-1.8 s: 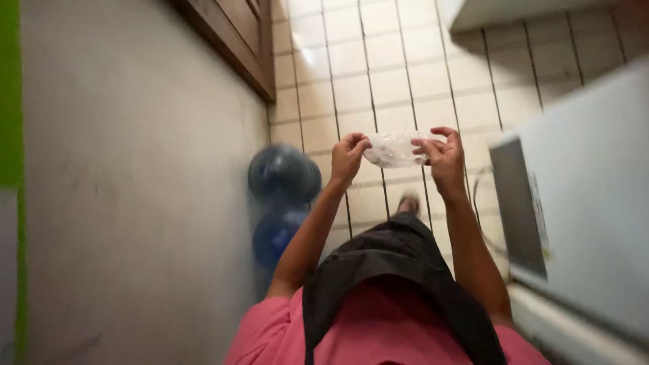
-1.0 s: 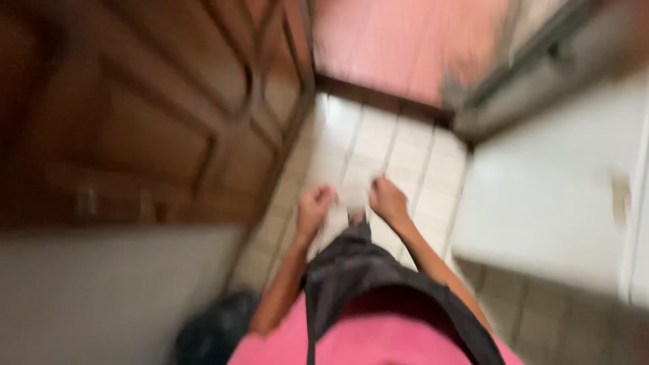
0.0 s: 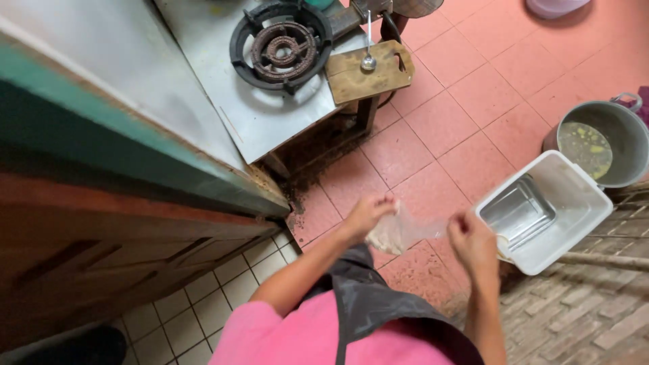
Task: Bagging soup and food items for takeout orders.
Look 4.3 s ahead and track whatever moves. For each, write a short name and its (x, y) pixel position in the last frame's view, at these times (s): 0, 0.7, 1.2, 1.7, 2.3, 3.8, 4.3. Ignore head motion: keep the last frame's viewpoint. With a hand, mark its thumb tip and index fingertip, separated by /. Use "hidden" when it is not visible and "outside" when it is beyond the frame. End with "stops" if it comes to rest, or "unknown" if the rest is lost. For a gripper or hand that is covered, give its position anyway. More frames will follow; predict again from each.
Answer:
clear plastic bag with pale food bits: (401, 230) outside outside outside outside outside outside
right hand: (456, 223)/(456, 219) (645, 76)/(638, 79) outside outside outside outside outside

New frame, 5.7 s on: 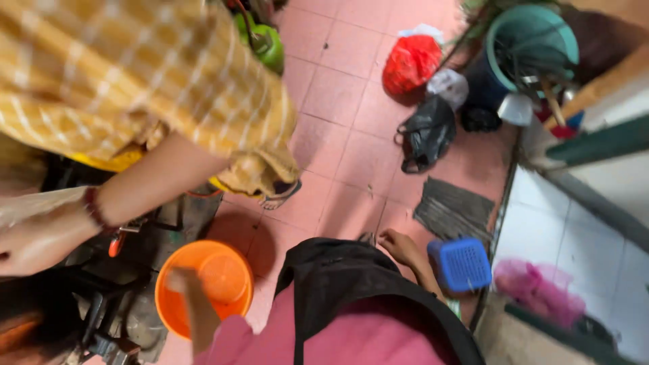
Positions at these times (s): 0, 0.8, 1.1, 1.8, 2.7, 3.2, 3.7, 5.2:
clear plastic bag with carrot pieces: hidden hidden hidden outside outside outside (418, 85) outside
left hand: (177, 267)/(161, 264) (328, 101)/(321, 115) (312, 11)/(301, 19) outside outside outside (453, 90)/(450, 97) outside
right hand: (377, 239)/(379, 233) (404, 73)/(406, 76) (418, 10)/(420, 15) outside outside outside (389, 74)/(389, 79) outside

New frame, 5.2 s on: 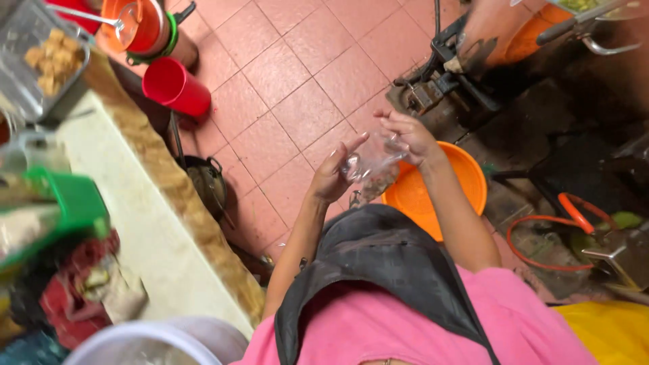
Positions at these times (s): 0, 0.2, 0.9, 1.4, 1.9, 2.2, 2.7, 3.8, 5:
clear plastic bag with carrot pieces: (374, 162) (382, 97) outside outside outside outside outside outside outside
left hand: (341, 145)/(365, 135) (357, 79)/(376, 75) outside outside outside outside outside outside outside
right hand: (384, 120)/(379, 113) (399, 65)/(398, 57) (532, 9)/(540, 7) (540, 8)/(551, 11) outside/(547, 10) (557, 41)/(567, 49) outside (528, 32)/(536, 37) outside

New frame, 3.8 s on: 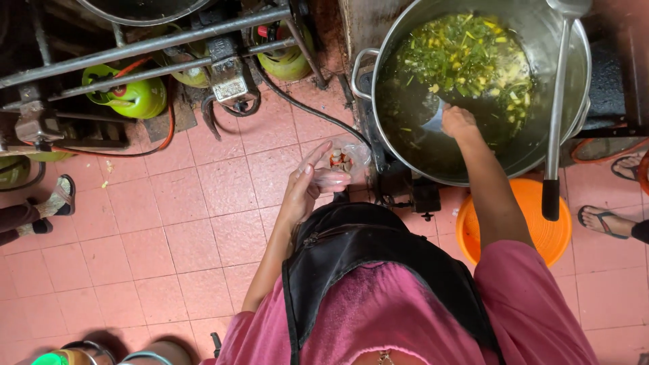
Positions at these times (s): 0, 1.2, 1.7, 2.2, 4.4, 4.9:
clear plastic bag with carrot pieces: (341, 162) (364, 128) (366, 128) (358, 131) (484, 118) (481, 117)
translucent plastic measuring cup: (434, 114) (484, 114) (489, 119) (496, 114) hidden hidden
left hand: (306, 166)/(326, 143) (334, 126)/(356, 93) (336, 128)/(358, 94) (330, 130)/(351, 96) (540, 64)/(545, 79) (532, 53)/(543, 65)
right hand: (447, 120)/(450, 109) (498, 133)/(506, 129) (505, 137)/(513, 132) (505, 139)/(514, 132) unknown

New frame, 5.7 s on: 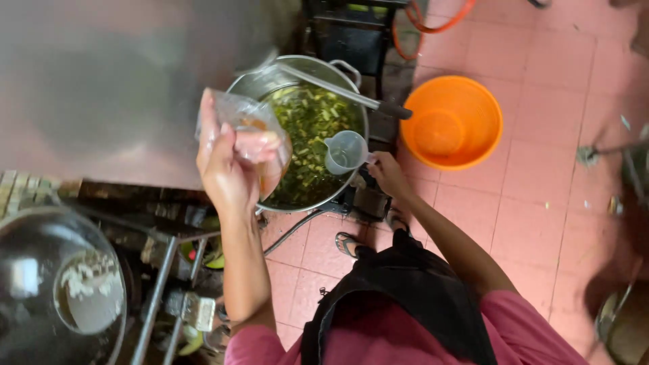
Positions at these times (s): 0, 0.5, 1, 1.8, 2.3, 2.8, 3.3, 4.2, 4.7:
clear plastic bag with carrot pieces: (253, 140) (521, 198) outside outside outside outside outside outside outside
translucent plastic measuring cup: (346, 152) (322, 139) stops
left hand: (222, 129)/(203, 101) (512, 182)/(520, 155) outside outside outside outside outside outside outside
right hand: (372, 164)/(373, 156) (591, 157)/(537, 150) outside outside outside outside outside outside outside

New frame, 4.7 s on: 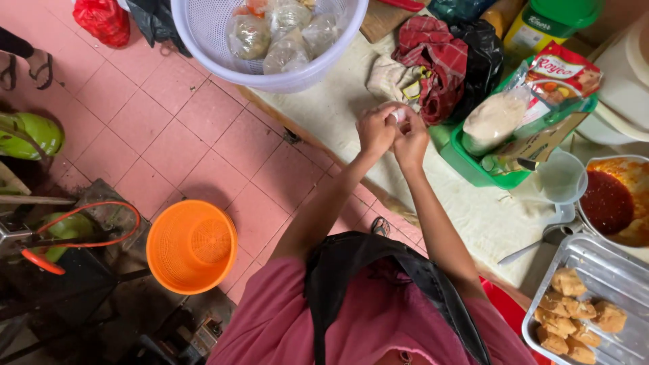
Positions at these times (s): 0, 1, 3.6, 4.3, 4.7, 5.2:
left hand: (392, 117)/(398, 110) (412, 112)/(409, 114) (21, 192)/(24, 191) outside outside outside
right hand: (389, 117)/(400, 108) (415, 124)/(419, 119) outside outside outside outside

